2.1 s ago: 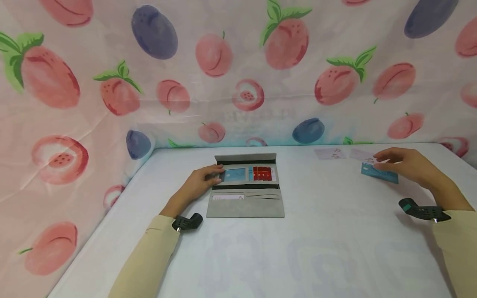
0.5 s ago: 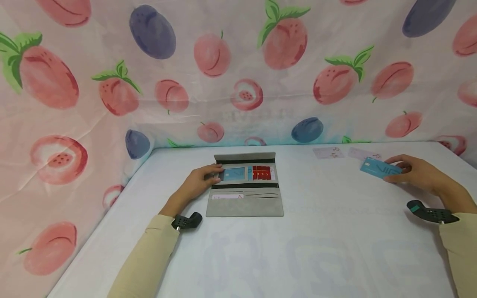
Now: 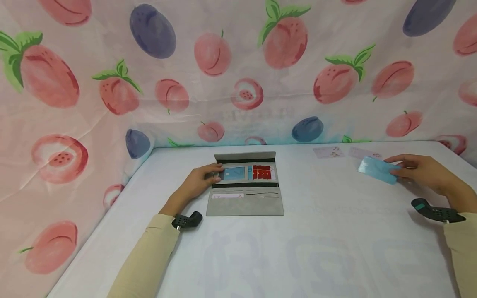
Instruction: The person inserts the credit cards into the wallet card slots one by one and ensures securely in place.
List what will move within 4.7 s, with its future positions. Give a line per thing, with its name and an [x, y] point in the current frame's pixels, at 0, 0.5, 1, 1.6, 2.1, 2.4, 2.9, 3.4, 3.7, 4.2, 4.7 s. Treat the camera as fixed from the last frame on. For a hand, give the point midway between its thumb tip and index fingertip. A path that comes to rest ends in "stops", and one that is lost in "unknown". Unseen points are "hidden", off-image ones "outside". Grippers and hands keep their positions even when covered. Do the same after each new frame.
blue VIP card: [379, 170] [362, 160] [340, 157] [304, 157] [271, 162] [259, 163] [239, 172] [230, 177] [230, 176] [230, 181] [229, 182]
right hand: [386, 166] [372, 157] [351, 154] [313, 154] [281, 158] [269, 159] [251, 167] [243, 173] stops

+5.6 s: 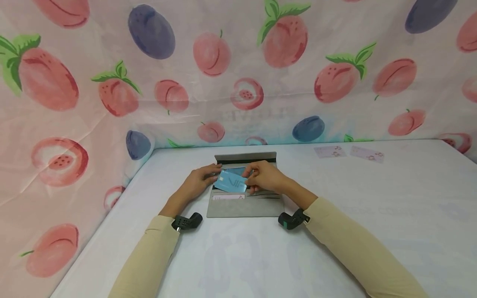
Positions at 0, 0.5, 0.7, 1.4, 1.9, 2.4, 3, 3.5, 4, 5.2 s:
right hand: [245, 180] [243, 184] [242, 182] [241, 183] [241, 185] [241, 187] [241, 188] [240, 188] [253, 176] [327, 154]

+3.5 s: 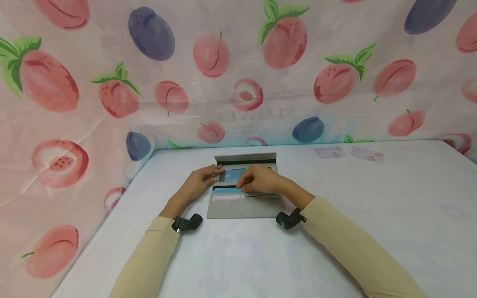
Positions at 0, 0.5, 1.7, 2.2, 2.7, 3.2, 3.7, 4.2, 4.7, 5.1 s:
pale pink floral card: [329, 152] [329, 152] [327, 153] [321, 159] [323, 159] [324, 155] [313, 151] [290, 160] [267, 175] [262, 182]
right hand: [240, 189] [253, 177] [327, 155] [326, 154] [329, 158] [328, 156] [321, 149] [299, 157] [277, 171] [273, 178]

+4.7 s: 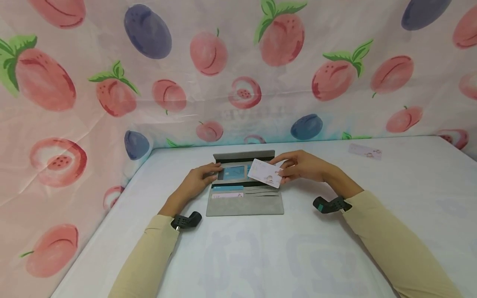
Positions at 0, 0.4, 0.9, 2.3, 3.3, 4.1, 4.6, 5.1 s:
pale pink floral card: [265, 173] [260, 180] [260, 184] [261, 190] stops
right hand: [276, 169] [272, 175] [270, 180] [269, 187] [271, 191] stops

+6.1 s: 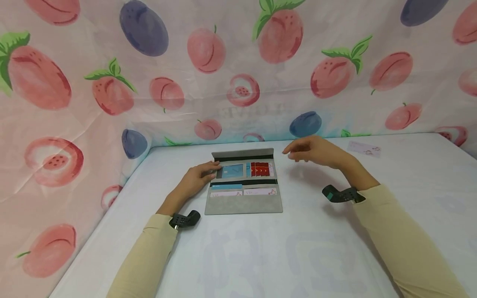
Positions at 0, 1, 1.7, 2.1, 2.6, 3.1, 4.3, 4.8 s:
pale pink floral card: [364, 149] [364, 149] [365, 150] [365, 149] [362, 149] [367, 148] [341, 142] [322, 139]
right hand: [287, 155] [369, 143] [371, 149] [370, 147] [370, 149] [370, 148] [351, 140] [332, 137]

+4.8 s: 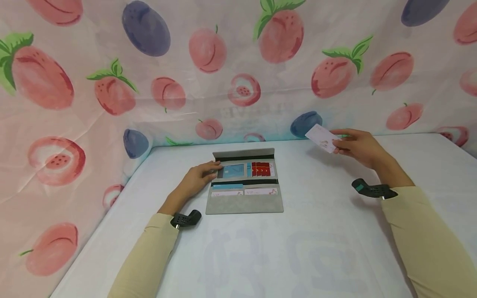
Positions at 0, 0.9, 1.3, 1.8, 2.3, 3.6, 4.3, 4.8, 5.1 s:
pale pink floral card: [323, 138] [292, 144] [276, 151] [261, 166] [257, 171] [260, 178] [260, 180] stops
right hand: [332, 137] [303, 143] [287, 150] [272, 163] [269, 168] [270, 175] [268, 177] stops

